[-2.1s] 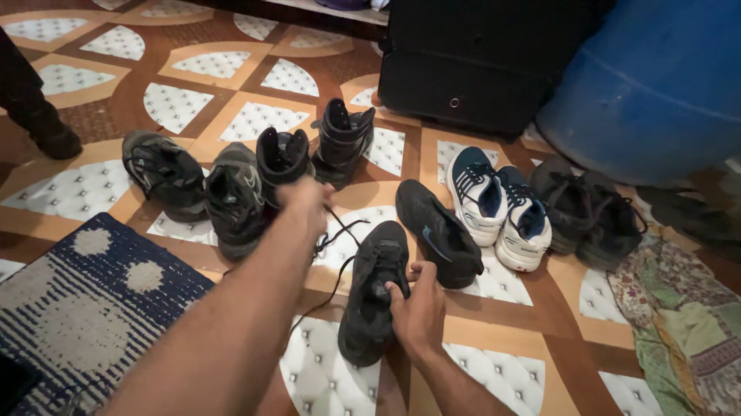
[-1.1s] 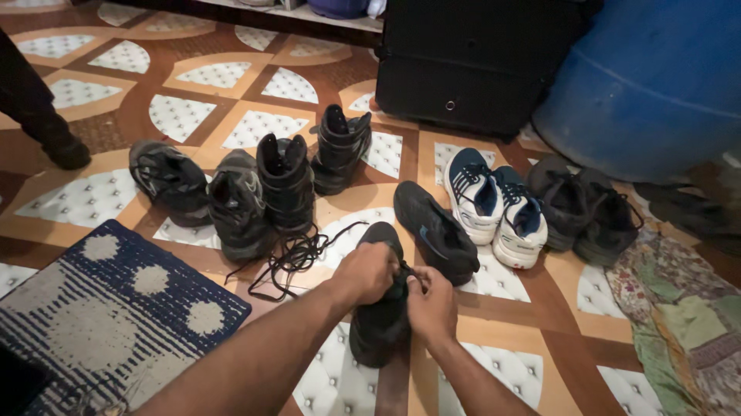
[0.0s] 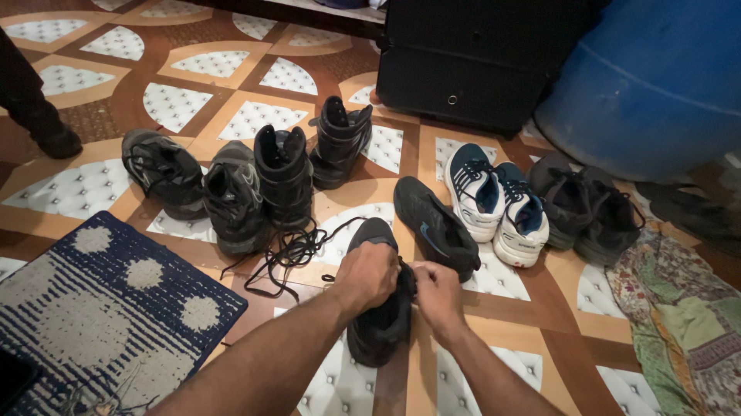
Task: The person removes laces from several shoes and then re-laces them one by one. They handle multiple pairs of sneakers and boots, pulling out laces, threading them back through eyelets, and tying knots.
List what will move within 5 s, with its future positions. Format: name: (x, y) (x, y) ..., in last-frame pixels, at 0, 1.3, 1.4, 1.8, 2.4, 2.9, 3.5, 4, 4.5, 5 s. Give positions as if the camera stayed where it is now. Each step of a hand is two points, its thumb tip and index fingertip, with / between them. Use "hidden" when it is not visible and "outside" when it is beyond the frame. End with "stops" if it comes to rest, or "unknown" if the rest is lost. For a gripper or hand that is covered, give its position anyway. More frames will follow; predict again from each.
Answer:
black sneaker: (380, 303) (380, 290) (380, 291) (370, 300) (374, 300) (381, 292) (378, 283) stops
black shoelace: (404, 267) (451, 269) (427, 275) (370, 267) (372, 265) (379, 265) (318, 286) (348, 300) (349, 238) (331, 222)
left hand: (393, 269)/(393, 269) (379, 277)/(343, 222) (372, 278)/(352, 237) (359, 268)/(356, 284) (365, 264)/(367, 273) (375, 262)/(377, 265) (273, 201)/(296, 212) (350, 246)/(355, 283) (301, 166)/(320, 180) (281, 114)/(292, 112)
right hand: (416, 267)/(404, 270) (491, 217)/(481, 213) (448, 237)/(442, 234) (382, 266)/(382, 265) (379, 269)/(384, 270) (385, 263)/(386, 265) (410, 277)/(438, 245) (407, 269)/(415, 263) (410, 262)/(413, 264) (411, 264)/(413, 262)

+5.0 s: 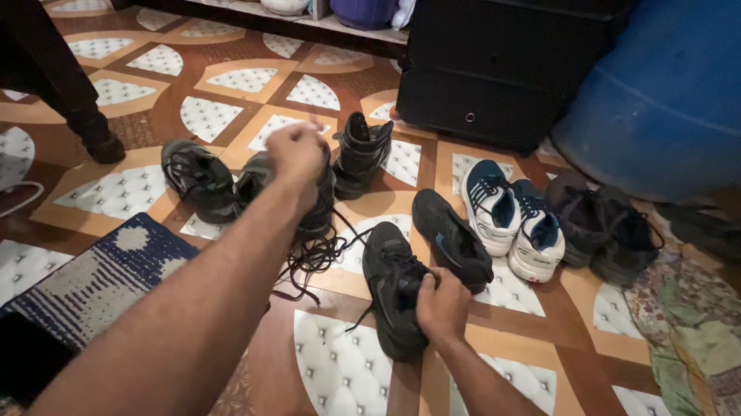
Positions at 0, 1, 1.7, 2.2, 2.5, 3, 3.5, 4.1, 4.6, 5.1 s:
black sneaker: (395, 290) (404, 297) (401, 299) (395, 290) (391, 284) (389, 286) (411, 218) (379, 219) stops
black sneaker: (452, 239) (452, 239) (452, 239) (452, 239) (452, 239) (452, 239) (456, 244) (462, 247) (464, 275) (464, 275)
black shoelace: (353, 230) (425, 269) (423, 270) (417, 283) (454, 262) (430, 271) (393, 198) (406, 260) (406, 260) hidden
black shoelace: (313, 257) (313, 257) (313, 257) (313, 257) (313, 257) (313, 257) (313, 257) (324, 238) (484, 154) hidden
left hand: (312, 128)/(322, 127) (420, 276)/(416, 275) (420, 274)/(416, 277) (401, 277)/(391, 231) (381, 273)/(354, 228) (385, 273)/(353, 260) (378, 197)/(374, 198) (321, 206)/(314, 208) (416, 165)/(412, 178) (476, 139)/(466, 155)
right hand: (428, 273)/(429, 272) (435, 276)/(427, 270) (431, 276)/(426, 274) (437, 274)/(432, 274) (548, 257)/(542, 253) (526, 257)/(538, 246) (457, 277)/(472, 259) (471, 281)/(494, 271) (448, 189)/(450, 146) (503, 131)/(496, 100)

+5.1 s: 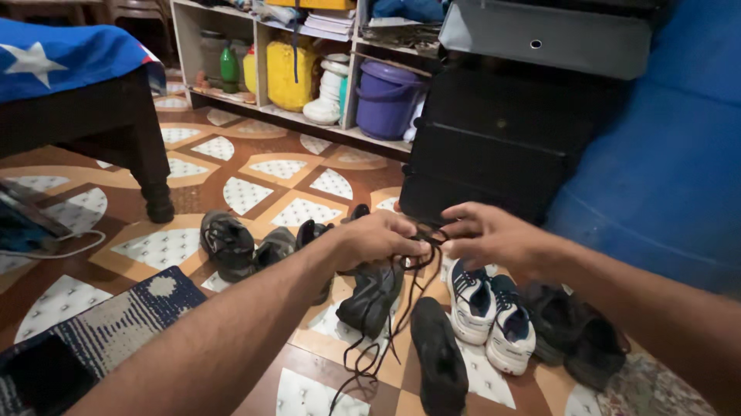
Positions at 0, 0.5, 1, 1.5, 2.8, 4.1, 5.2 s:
black sneaker: (439, 356) (439, 356) (439, 356) (439, 356) (439, 356) (438, 373) (412, 374)
black shoelace: (417, 260) (429, 275) (433, 365) (416, 359) (498, 311) (509, 333) (560, 355)
left hand: (426, 248)/(420, 258) (423, 239)/(419, 250) (367, 239)/(369, 250) (403, 248)/(406, 258) (456, 261)/(450, 269) (454, 316)/(446, 329) (405, 363)/(393, 342)
right hand: (443, 245)/(444, 223) (485, 248)/(479, 263) (544, 240)/(533, 256) (586, 235)/(611, 242) (498, 254)/(496, 239) (446, 367)/(440, 356) (508, 278)/(496, 277)

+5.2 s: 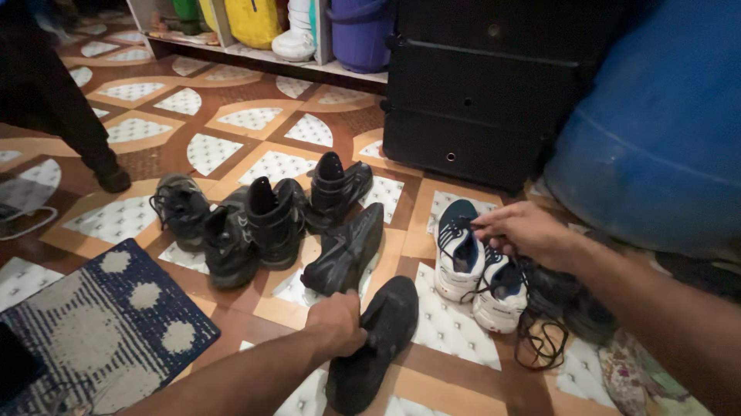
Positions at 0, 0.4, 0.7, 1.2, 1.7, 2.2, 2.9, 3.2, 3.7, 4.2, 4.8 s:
black sneaker: (373, 344) (366, 350) (369, 350) (364, 350) (363, 348) (361, 348) (365, 348) (366, 350) (362, 352) (367, 349) (350, 344)
black shoelace: (536, 333) (521, 345) (483, 333) (465, 321) (463, 326) (518, 330) (521, 336) (484, 337) (453, 346) (447, 347) (457, 297)
left hand: (362, 334)/(351, 310) (396, 322)/(384, 310) (398, 323)/(389, 310) (395, 320)/(390, 312) (390, 305)/(387, 307) (385, 312)/(390, 308) (384, 313)/(385, 312) (386, 313)/(387, 310) (384, 318)/(380, 314) (383, 314)/(383, 315) (343, 310)/(344, 309)
right hand: (486, 227)/(473, 226) (428, 268)/(425, 272) (413, 296)/(419, 303) (412, 309)/(410, 301) (413, 311)/(412, 316) (404, 309)/(409, 311) (398, 309)/(407, 323) (399, 304)/(418, 327) (399, 313)/(409, 326) (393, 307)/(409, 326) (390, 312)/(414, 329)

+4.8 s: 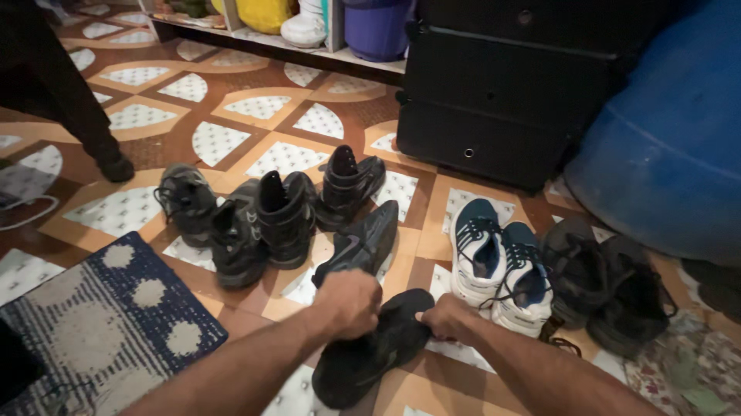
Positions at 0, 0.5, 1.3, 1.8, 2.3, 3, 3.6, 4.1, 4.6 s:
black sneaker: (373, 349) (371, 353) (375, 350) (369, 352) (370, 354) (382, 358) (389, 350) (390, 342) (386, 350)
black shoelace: (492, 306) (455, 345) (538, 353) (532, 356) (530, 356) (531, 357) (374, 279) (246, 157) (450, 240)
left hand: (369, 315)/(370, 313) (361, 269)/(357, 264) (385, 315)/(382, 300) (382, 298)/(384, 295) (383, 300)/(384, 297) (384, 301)/(383, 302) (329, 179)/(326, 181) (115, 31)/(139, 35) outside/(339, 9)
right hand: (414, 316)/(439, 335) (392, 271)/(392, 280) (414, 309)/(409, 313) (404, 305)/(406, 305) (396, 302)/(402, 306) (395, 309)/(400, 305) (400, 321)/(425, 299) (407, 320)/(436, 333) (487, 134)/(470, 149)

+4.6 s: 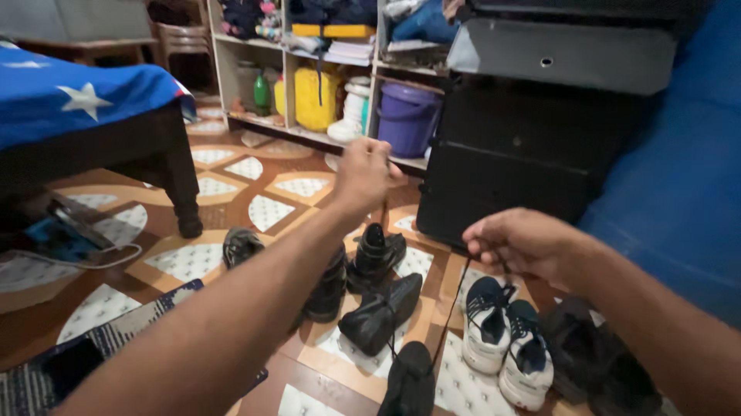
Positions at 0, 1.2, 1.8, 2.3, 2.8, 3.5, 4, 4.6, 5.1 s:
black sneaker: (409, 382) (409, 382) (401, 381) (382, 366) (382, 366) (382, 366) (382, 366) (385, 362) (378, 359)
black shoelace: (454, 300) (389, 270) (358, 255) (333, 218) (402, 206) (443, 282) (442, 379) (469, 379) (465, 377)
left hand: (385, 141)/(389, 152) (399, 128)/(399, 145) (311, 116)/(321, 129) (302, 114)/(316, 116) (408, 91)/(403, 105) (391, 91)/(399, 107) (374, 306)/(357, 303) (378, 366)/(378, 358) (369, 364)/(373, 356)
right hand: (478, 230)/(467, 239) (412, 320)/(426, 266) (406, 397)/(432, 380) (436, 317)/(436, 309) (443, 141)/(435, 133) (466, 151)/(456, 148) (439, 309)/(439, 320) (397, 363)/(398, 365) (388, 354)/(389, 358)

